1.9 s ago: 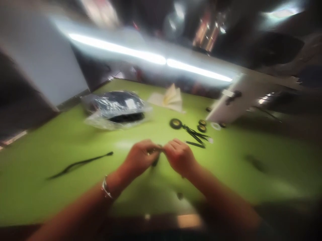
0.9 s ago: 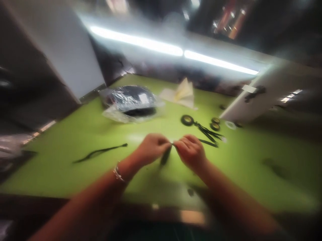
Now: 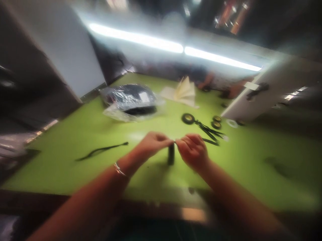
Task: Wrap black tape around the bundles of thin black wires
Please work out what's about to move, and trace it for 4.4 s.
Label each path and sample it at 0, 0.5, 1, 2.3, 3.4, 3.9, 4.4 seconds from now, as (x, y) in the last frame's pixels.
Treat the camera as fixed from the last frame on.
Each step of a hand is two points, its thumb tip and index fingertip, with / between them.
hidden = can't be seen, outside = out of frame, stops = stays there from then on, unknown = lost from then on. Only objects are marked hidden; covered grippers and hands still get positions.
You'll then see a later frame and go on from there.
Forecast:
black tape roll: (171, 155) (169, 151) (173, 152) (177, 143) (170, 161) (163, 159) (165, 157)
bundle of thin black wires: (175, 141) (172, 140) (174, 140) (181, 136) (176, 141) (173, 141) (173, 140)
left hand: (174, 140)/(170, 146) (170, 142)/(173, 145) (174, 142)/(171, 146) (173, 139)/(169, 146) (176, 144)/(177, 146) (171, 141)/(170, 149) (173, 138)/(173, 146)
right hand: (178, 143)/(175, 144) (177, 143)/(174, 143) (177, 142)/(177, 148) (186, 138)/(185, 141) (181, 143)/(179, 145) (179, 144)/(173, 141) (177, 143)/(174, 144)

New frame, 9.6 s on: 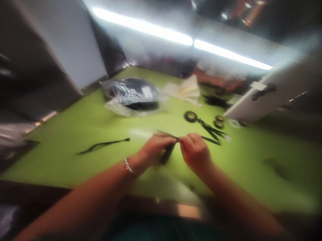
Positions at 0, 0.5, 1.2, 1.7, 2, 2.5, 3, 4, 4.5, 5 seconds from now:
black tape roll: (167, 154) (163, 152) (164, 154) (174, 145) (175, 146) (167, 153) (166, 155) (167, 152) stops
left hand: (177, 140)/(176, 143) (171, 137)/(173, 143) (175, 139)/(172, 143) (174, 139)/(176, 134) (183, 143)/(181, 136) (181, 146)/(183, 143) (179, 141)/(179, 144) (174, 132)/(177, 144) (172, 132)/(173, 143) (176, 133)/(175, 145)

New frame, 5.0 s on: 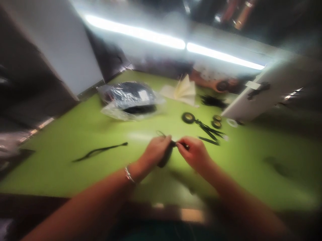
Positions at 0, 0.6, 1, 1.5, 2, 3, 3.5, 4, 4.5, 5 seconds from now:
black tape roll: (166, 155) (168, 157) (165, 158) (166, 158) (168, 156) (172, 153) (166, 160) (165, 160) (173, 151) (171, 149)
left hand: (173, 135)/(173, 148) (176, 141)/(176, 145) (171, 142)/(173, 146) (173, 140)/(173, 146) (175, 139)/(175, 147) (177, 144)/(177, 141) (175, 145)/(174, 146) (175, 142)/(175, 145) (177, 140)/(178, 141) (173, 139)/(175, 139)
right hand: (178, 144)/(177, 147) (180, 141)/(178, 145) (178, 146)/(171, 143) (177, 144)/(175, 144) (180, 143)/(181, 147) (180, 143)/(178, 145) (179, 142)/(177, 145) (180, 143)/(178, 143) (182, 142)/(179, 141) (182, 143)/(176, 141)

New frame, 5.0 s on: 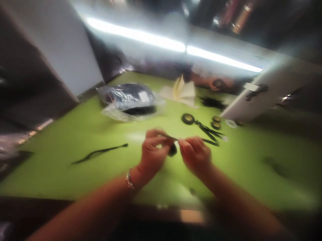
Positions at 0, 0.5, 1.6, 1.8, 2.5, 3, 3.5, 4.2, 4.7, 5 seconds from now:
black tape roll: (172, 150) (170, 156) (173, 153) (172, 149) (171, 155) (172, 154) (168, 153) (168, 146) (169, 149) (167, 154)
left hand: (174, 140)/(175, 140) (174, 137)/(175, 145) (179, 142)/(176, 141) (181, 147)/(176, 141) (175, 142)/(178, 143) (178, 143)/(180, 142) (173, 137)/(172, 146) (173, 140)/(173, 142) (175, 139)/(175, 144) (175, 142)/(174, 145)

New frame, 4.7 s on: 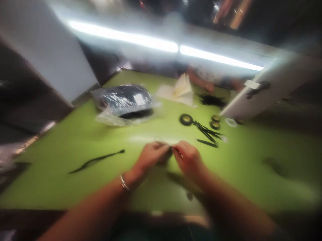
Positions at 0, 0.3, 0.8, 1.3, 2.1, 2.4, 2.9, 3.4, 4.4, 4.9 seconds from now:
black tape roll: (165, 156) (164, 161) (163, 160) (164, 159) (166, 157) (164, 160) (160, 165) stops
left hand: (171, 145)/(171, 150) (171, 148)/(170, 150) (170, 145)/(169, 154) (169, 145)/(167, 147) (171, 155)/(174, 150) (169, 147)/(171, 150) (169, 148)/(169, 150) (167, 142)/(164, 153) (170, 147)/(168, 150) (172, 150)/(170, 149)
right hand: (175, 150)/(173, 153) (176, 149)/(172, 152) (176, 151)/(168, 147) (173, 151)/(169, 151) (177, 146)/(174, 148) (175, 149)/(172, 150) (176, 149)/(173, 150) (175, 150)/(171, 149) (174, 150)/(170, 151) (174, 149)/(174, 153)

